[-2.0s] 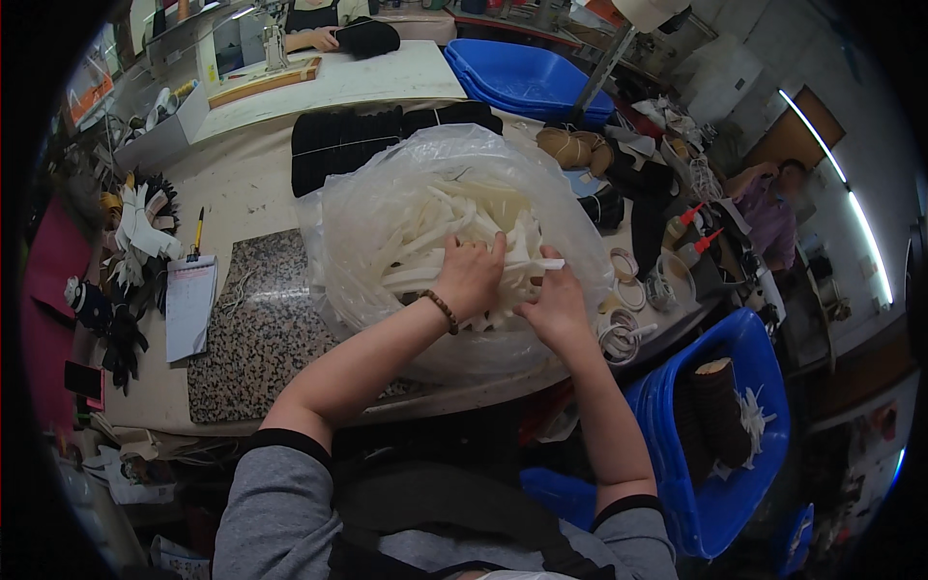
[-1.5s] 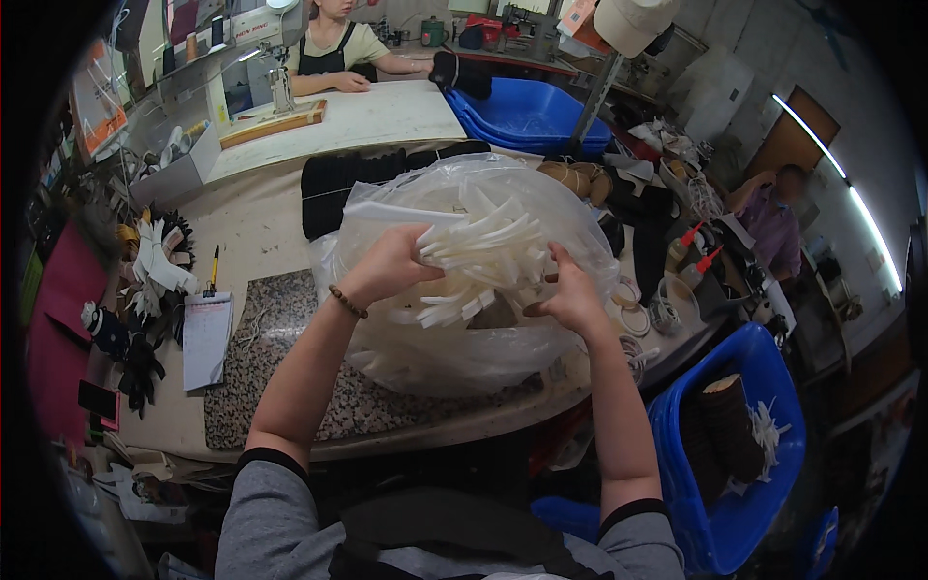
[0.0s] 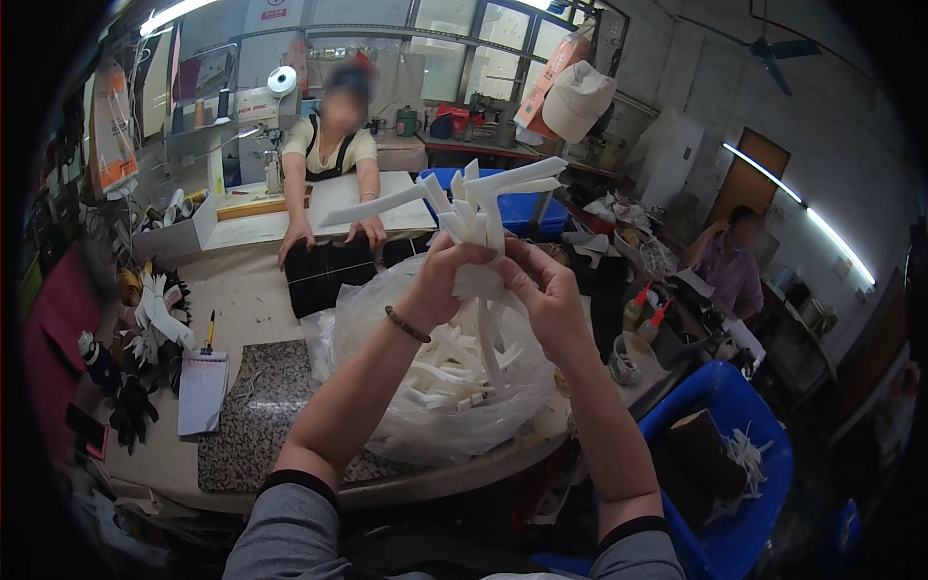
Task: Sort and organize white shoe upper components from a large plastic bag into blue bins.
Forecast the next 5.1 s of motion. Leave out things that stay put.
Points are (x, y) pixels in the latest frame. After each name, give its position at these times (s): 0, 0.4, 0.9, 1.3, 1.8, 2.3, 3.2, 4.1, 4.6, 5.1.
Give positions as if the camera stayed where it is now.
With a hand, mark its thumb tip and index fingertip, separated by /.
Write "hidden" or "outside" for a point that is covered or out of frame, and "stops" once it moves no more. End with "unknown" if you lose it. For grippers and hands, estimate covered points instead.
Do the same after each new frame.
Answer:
bunch of white foam strips: (476, 239) (533, 255) (583, 283) (617, 300) (642, 315) (638, 319) (640, 320) (638, 331) (726, 367) (750, 461)
left hand: (486, 250)/(502, 230) (539, 278)/(551, 248) (563, 272)/(595, 252) (591, 278)/(618, 264) (624, 301)/(650, 300) (614, 298)/(636, 298) (620, 320)/(632, 308) (618, 335)/(633, 327) (675, 392)/(676, 371) (508, 447)/(522, 429)
right hand: (497, 267)/(504, 237) (568, 257)/(560, 250) (625, 284)/(616, 274) (665, 305)/(664, 291) (640, 316)/(659, 305) (641, 327)/(650, 323) (634, 343)/(650, 324) (650, 327)/(652, 312) (710, 362)/(734, 345) (758, 459)/(774, 456)

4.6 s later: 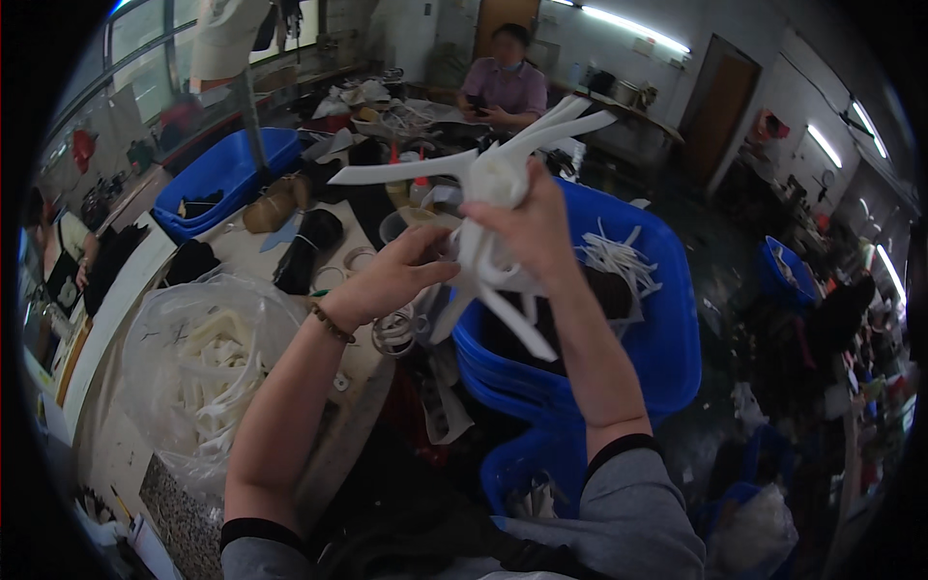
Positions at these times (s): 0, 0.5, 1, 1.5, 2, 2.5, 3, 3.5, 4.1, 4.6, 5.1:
bunch of white foam strips: (496, 203) (631, 269) stops
bunch of white foam strips: hidden hidden (233, 410) (228, 406) (153, 353) (188, 238) (119, 300) (74, 297) (108, 239) (206, 218) (253, 231)
left hand: (448, 267)/(445, 237) (278, 462)/(287, 427) (184, 410)/(181, 400) (236, 420)/(216, 381) (142, 372)/(150, 330) (98, 383)/(100, 370) (156, 309)/(145, 283) (115, 314)/(92, 267) (106, 276)/(124, 220) (183, 243)/(221, 198) (239, 222)/(274, 199)
right hand: (477, 205)/(507, 167) (639, 258)/(656, 247) (378, 268)/(370, 246) (278, 409)/(239, 379) (191, 351)/(174, 311) (208, 246)/(211, 221) (150, 317)/(142, 276) (85, 272)/(87, 257) (155, 169)/(156, 162) (243, 195)/(258, 188) (266, 248)/(275, 228)

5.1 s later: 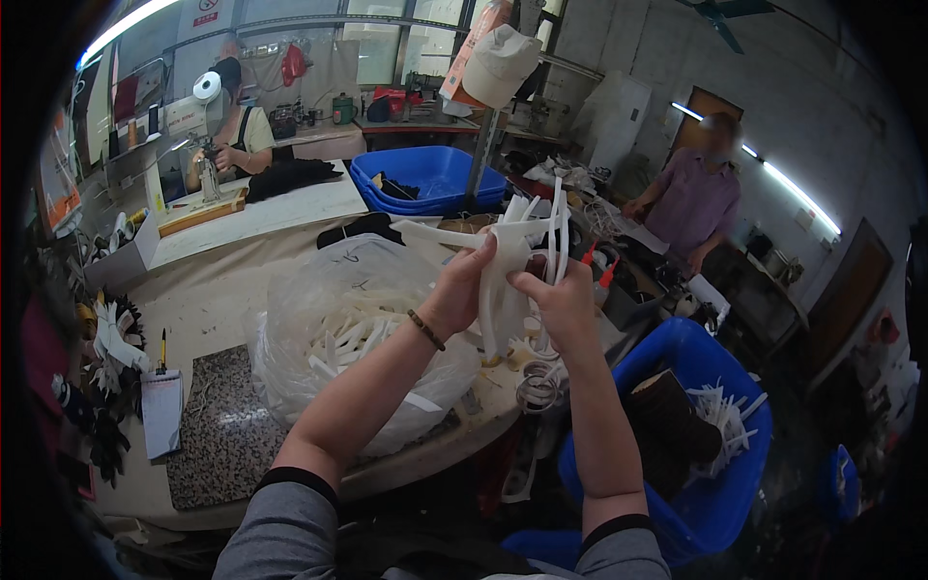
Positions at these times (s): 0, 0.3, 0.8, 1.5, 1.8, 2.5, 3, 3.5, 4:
bunch of white foam strips: (515, 258) (513, 255) (511, 276) (525, 280) (519, 278) (444, 245) (525, 217) (451, 287) (545, 267)
left hand: (497, 242)/(521, 240) (503, 257)/(503, 229) (467, 253)/(491, 230) (491, 280)/(511, 241) (487, 281)/(498, 261) (421, 242)/(427, 245) (370, 239)/(370, 239) (376, 230)/(376, 229) (328, 217)/(332, 201)
right hand: (508, 275)/(517, 263) (509, 269)/(517, 260) (543, 261)/(545, 263) (518, 290)/(537, 285) (520, 283)/(537, 276) (436, 233)/(452, 229) (520, 210)/(529, 199) (423, 313)/(444, 317) (524, 255)/(529, 251)

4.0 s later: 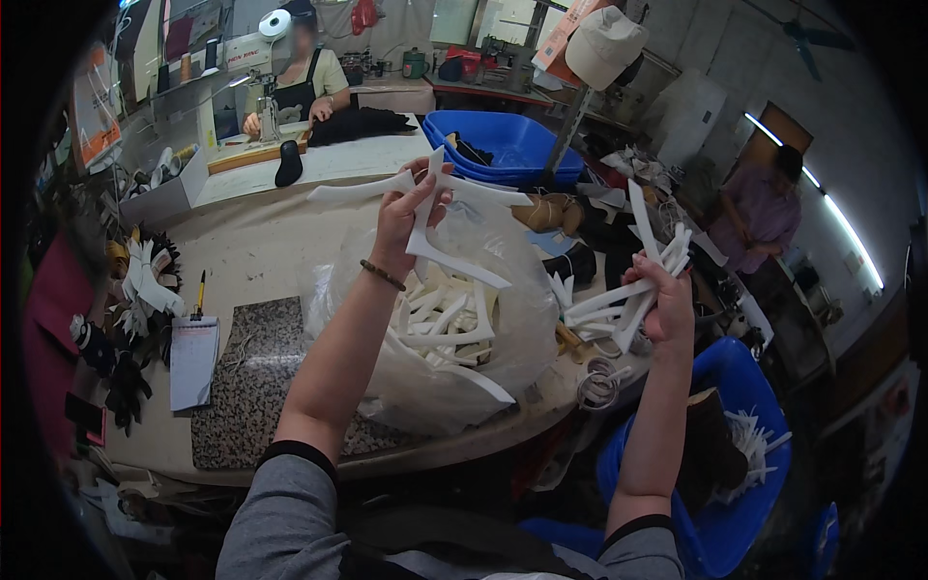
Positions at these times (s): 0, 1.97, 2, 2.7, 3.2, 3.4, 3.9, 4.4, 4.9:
bunch of white foam strips: (650, 273) (621, 307) (622, 313) (661, 322) (618, 270) (660, 302) (808, 388) (740, 421) (754, 435)
left hand: (429, 175)/(433, 159) (497, 259)/(497, 262) (503, 262)/(505, 263) (424, 336)/(434, 331) (548, 236)/(565, 242) (640, 261)/(649, 274) (725, 415)/(732, 381) (396, 305)/(400, 290) (395, 331)/(388, 317)
right hand: (633, 257)/(636, 253) (608, 315)/(608, 277) (604, 318)/(601, 278) (668, 324)/(666, 291) (578, 289)/(585, 256) (607, 314)/(621, 277) (790, 404)/(806, 386) (742, 438)/(758, 413) (540, 339)/(536, 320)

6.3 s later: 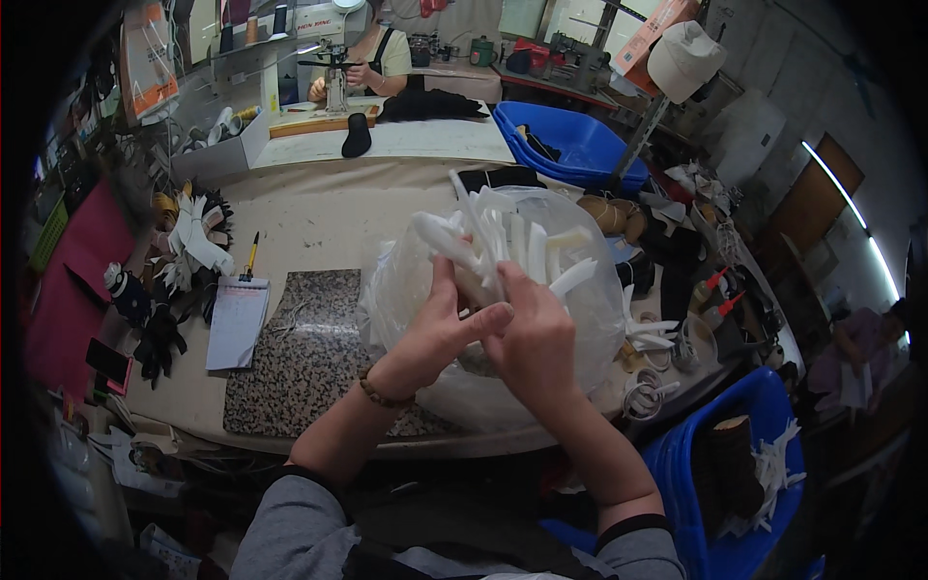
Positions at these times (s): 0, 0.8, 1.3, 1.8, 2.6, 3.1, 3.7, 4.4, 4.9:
bunch of white foam strips: (493, 249) (364, 192) (417, 189) (503, 241) (529, 251) (540, 259) (553, 241) (640, 282) (649, 281)
left hand: (504, 296)/(472, 241) (335, 215)/(345, 190) (397, 234)/(376, 180) (503, 297)/(459, 229) (525, 302)/(482, 237) (541, 305)/(503, 241) (552, 267)/(539, 222) (622, 272)/(633, 264) (614, 291)/(627, 272)
right hand: (487, 319)/(505, 270) (537, 288)/(534, 291) (551, 244)/(577, 230) (573, 293)/(590, 273) (577, 290)/(598, 265) (554, 294)/(585, 256) (769, 313)/(762, 317) (616, 321)/(654, 304) (660, 301)/(664, 293)

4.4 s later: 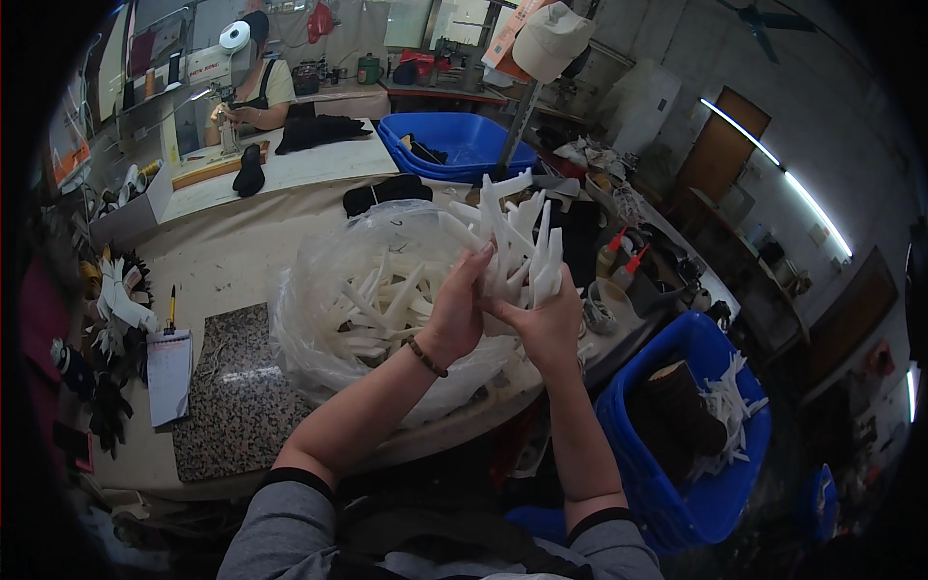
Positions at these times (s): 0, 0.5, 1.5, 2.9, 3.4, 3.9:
bunch of white foam strips: (510, 254) (520, 251) (522, 255) (570, 256) (641, 286) (758, 334)
few V-shaped white foam strips: hidden hidden hidden (460, 246) (454, 242) (463, 204)
left hand: (485, 248)/(500, 239) (484, 268)/(495, 247) (503, 284)/(492, 251) (483, 263)/(474, 224) (457, 227)/(443, 203) (448, 202)/(433, 179)
right hand: (491, 295)/(529, 272) (534, 267)/(539, 259) (524, 283)/(528, 261) (565, 280)/(575, 258) (645, 302)/(649, 283) (750, 345)/(762, 337)

